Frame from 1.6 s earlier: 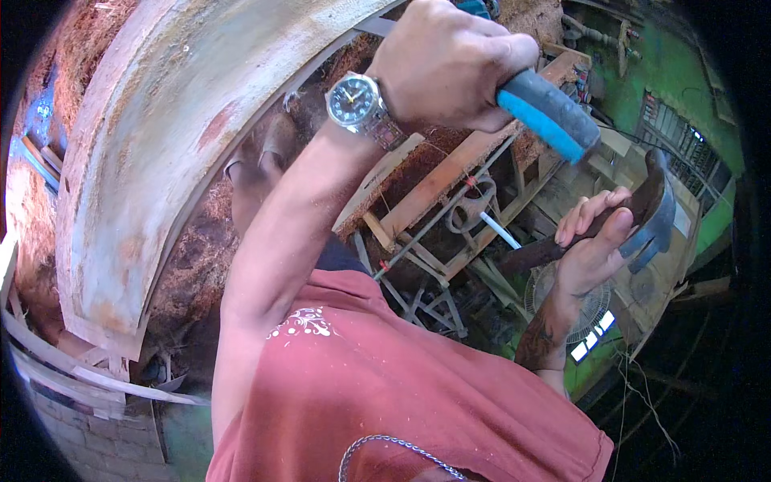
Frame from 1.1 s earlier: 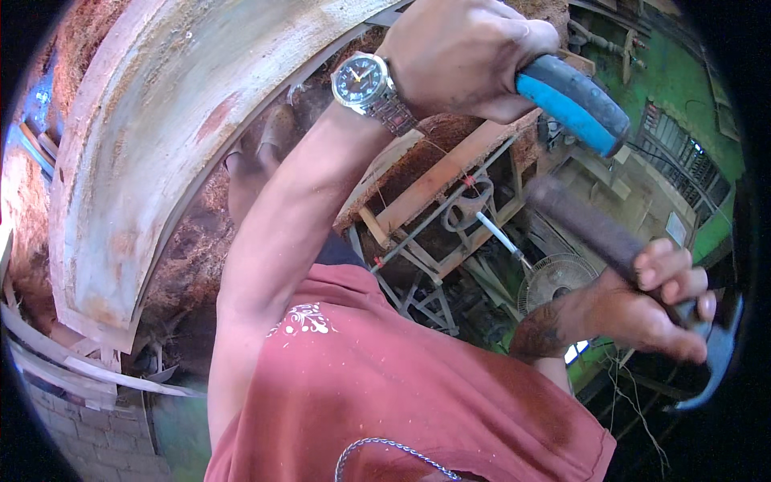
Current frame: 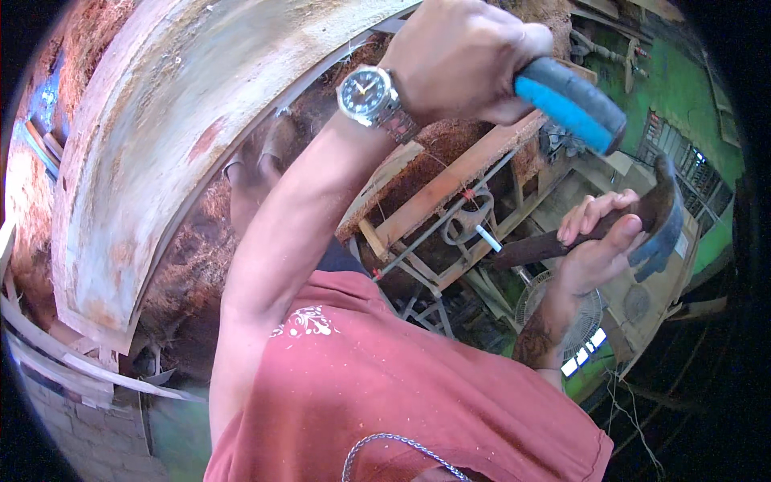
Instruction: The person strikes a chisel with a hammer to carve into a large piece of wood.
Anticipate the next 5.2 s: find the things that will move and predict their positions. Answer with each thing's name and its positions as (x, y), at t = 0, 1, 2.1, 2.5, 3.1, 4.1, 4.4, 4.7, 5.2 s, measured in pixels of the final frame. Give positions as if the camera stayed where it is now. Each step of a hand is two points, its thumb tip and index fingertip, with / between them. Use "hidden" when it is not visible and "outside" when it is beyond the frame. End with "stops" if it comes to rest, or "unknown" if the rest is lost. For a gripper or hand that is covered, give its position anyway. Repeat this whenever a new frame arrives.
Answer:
blue and black handled chisel: (540, 82) (489, 67) (503, 91) (518, 166) (544, 91) (512, 45) (533, 199) (521, 128) (525, 86)
claw hammer with dark handle: (602, 229) (565, 154) (595, 237) (612, 251) (603, 225) (566, 153) (594, 215) (582, 217) (632, 262)
left hand: (527, 84)/(517, 58) (495, 80)/(495, 60) (508, 80)/(491, 66) (524, 149)/(517, 131) (539, 87)/(530, 61) (525, 60)/(514, 39) (550, 151)/(532, 144) (524, 119)/(515, 89) (538, 65)/(513, 52)
right hand: (640, 224)/(615, 196) (529, 167)/(564, 124) (588, 247)/(596, 200) (636, 262)/(609, 219) (636, 214)/(611, 193) (569, 181)/(573, 148) (596, 208)/(572, 191) (593, 203)/(577, 186) (665, 352)/(675, 263)

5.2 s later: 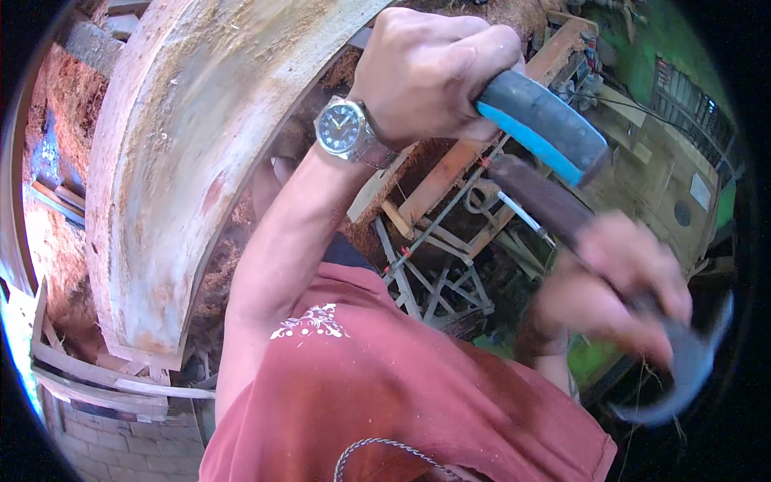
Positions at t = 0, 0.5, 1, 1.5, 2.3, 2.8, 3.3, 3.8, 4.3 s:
blue and black handled chisel: (506, 101) (513, 188) (532, 106) (527, 62) (540, 89) (534, 59) (559, 92) (560, 34) (562, 87)
claw hammer with dark handle: (620, 277) (611, 212) (599, 203) (620, 156) (619, 169) (612, 153) (645, 162) (660, 167) (649, 143)
left hand: (519, 73)/(488, 66) (524, 147)/(499, 148) (537, 94)/(512, 67) (514, 46)/(507, 29) (539, 68)/(519, 52) (541, 44)/(526, 39) (549, 81)/(546, 64) (550, 35)/(540, 14) (551, 77)/(547, 63)
right hand: (644, 371)/(666, 282) (632, 199)/(605, 178) (625, 185)/(597, 166) (688, 289)/(669, 223) (636, 161)/(609, 142) (588, 176)/(591, 139) (670, 171)/(635, 139) (698, 200)/(670, 138) (650, 142)/(622, 119)

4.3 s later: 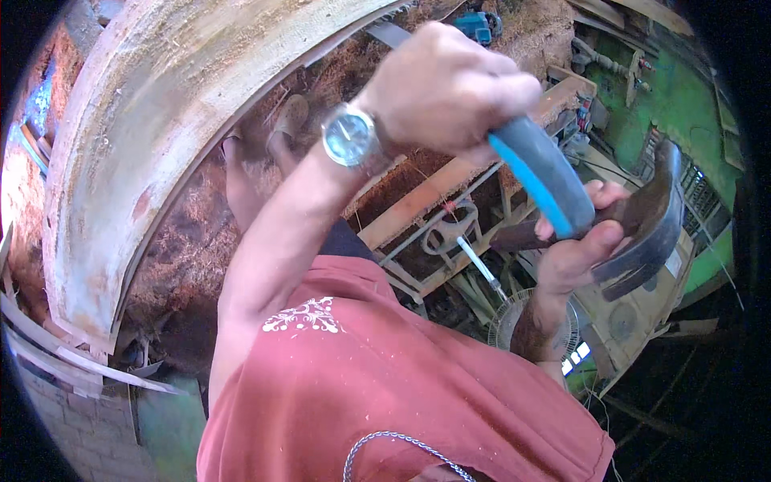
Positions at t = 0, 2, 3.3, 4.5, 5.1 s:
blue and black handled chisel: (514, 141) (520, 104) (556, 68) (536, 92) (560, 87)
claw hammer with dark handle: (614, 221) (598, 195) (621, 206) (643, 234) (636, 216)
left hand: (504, 128)/(500, 111) (524, 80)/(509, 66) (545, 63)/(538, 36) (532, 59)/(515, 53) (554, 78)/(549, 61)
right hand: (615, 222)/(587, 187) (610, 192)/(585, 167) (663, 219)/(629, 180) (676, 270)/(652, 206) (666, 230)/(628, 193)

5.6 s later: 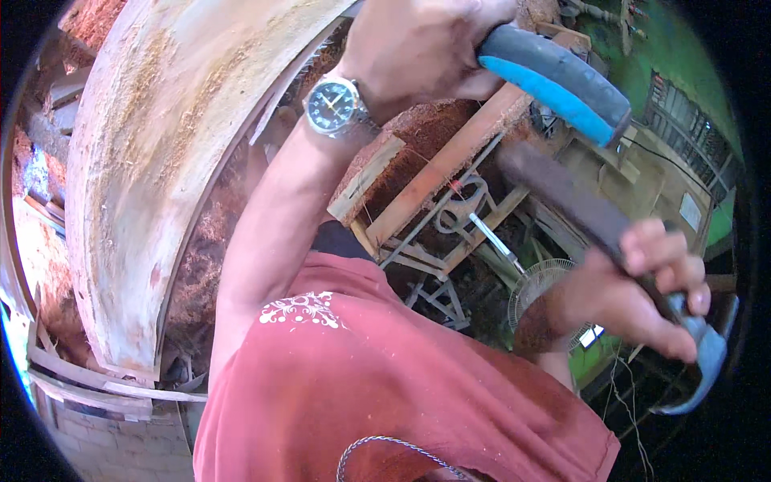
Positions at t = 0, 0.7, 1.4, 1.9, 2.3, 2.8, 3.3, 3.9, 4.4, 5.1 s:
blue and black handled chisel: (512, 54) (514, 72) (503, 130) (532, 41) (496, 31) (531, 78) (548, 50) (516, 146) (528, 99) (540, 49)
claw hammer with dark handle: (632, 259) (607, 206) (624, 206) (628, 199) (609, 166) (618, 183) (647, 210) (606, 199) (569, 165) (582, 146)
left hand: (491, 58)/(481, 24) (498, 64)/(493, 40) (499, 98)/(497, 87) (518, 46)/(512, 14) (509, 46)/(497, 19) (509, 62)/(515, 46) (530, 28)/(514, 15) (516, 127)/(508, 112) (532, 64)/(509, 60) (524, 43)/(525, 24)
right hand: (677, 362)/(690, 274) (649, 207)/(613, 175) (646, 218)/(607, 175) (681, 219)/(642, 174) (606, 164)/(586, 131) (668, 183)/(624, 154) (709, 304)/(694, 222) (647, 203)/(610, 173) (582, 155)/(554, 150) (606, 129)/(578, 115)

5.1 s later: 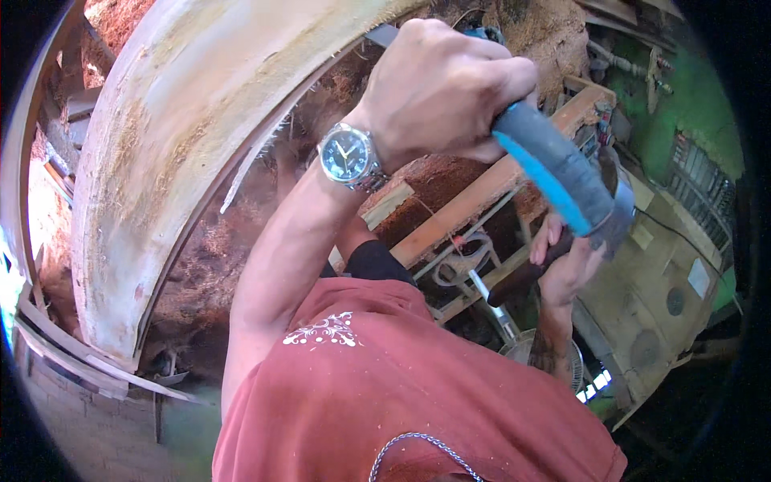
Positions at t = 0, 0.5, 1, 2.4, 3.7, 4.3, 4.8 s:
blue and black handled chisel: (520, 130) (533, 61) (554, 115) (582, 75) (589, 70) (592, 75) (587, 89)
claw hammer with dark handle: (566, 241) (627, 204) (646, 205) (682, 277) (663, 204) (706, 262) (692, 230)
left hand: (504, 120)/(504, 97) (511, 67)/(494, 39) (508, 109)/(504, 92) (548, 72)/(533, 45) (560, 68)/(544, 43) (559, 75)/(548, 51) (560, 94)/(557, 70)
right hand: (597, 225)/(570, 203) (696, 302)/(665, 222) (701, 202)/(654, 170) unknown

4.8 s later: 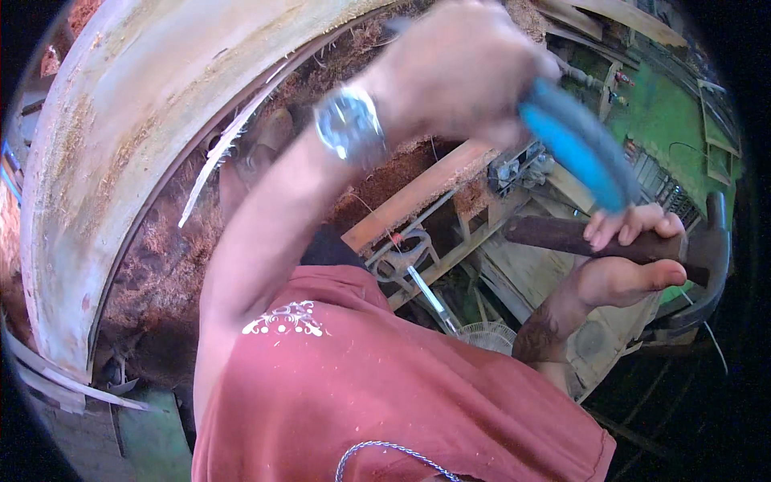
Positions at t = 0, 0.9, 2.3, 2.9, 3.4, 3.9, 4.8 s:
blue and black handled chisel: (545, 108) (559, 81) (544, 109) (560, 75) (540, 158) (561, 90) (538, 68)
claw hammer with dark handle: (638, 245) (613, 221) (564, 215) (641, 261) (653, 231) (608, 221) (607, 188)
left hand: (515, 111)/(516, 87) (524, 78)/(521, 54) (520, 102)/(527, 77) (530, 81)/(534, 48) (522, 135)/(528, 111) (534, 84)/(541, 54) (526, 66)/(534, 48)
right hand: (683, 287)/(656, 210) (667, 252)/(639, 191) (586, 202)/(564, 194) (683, 340)/(677, 272) (685, 253)/(647, 201) (655, 228)/(620, 198) (606, 182)/(594, 167)

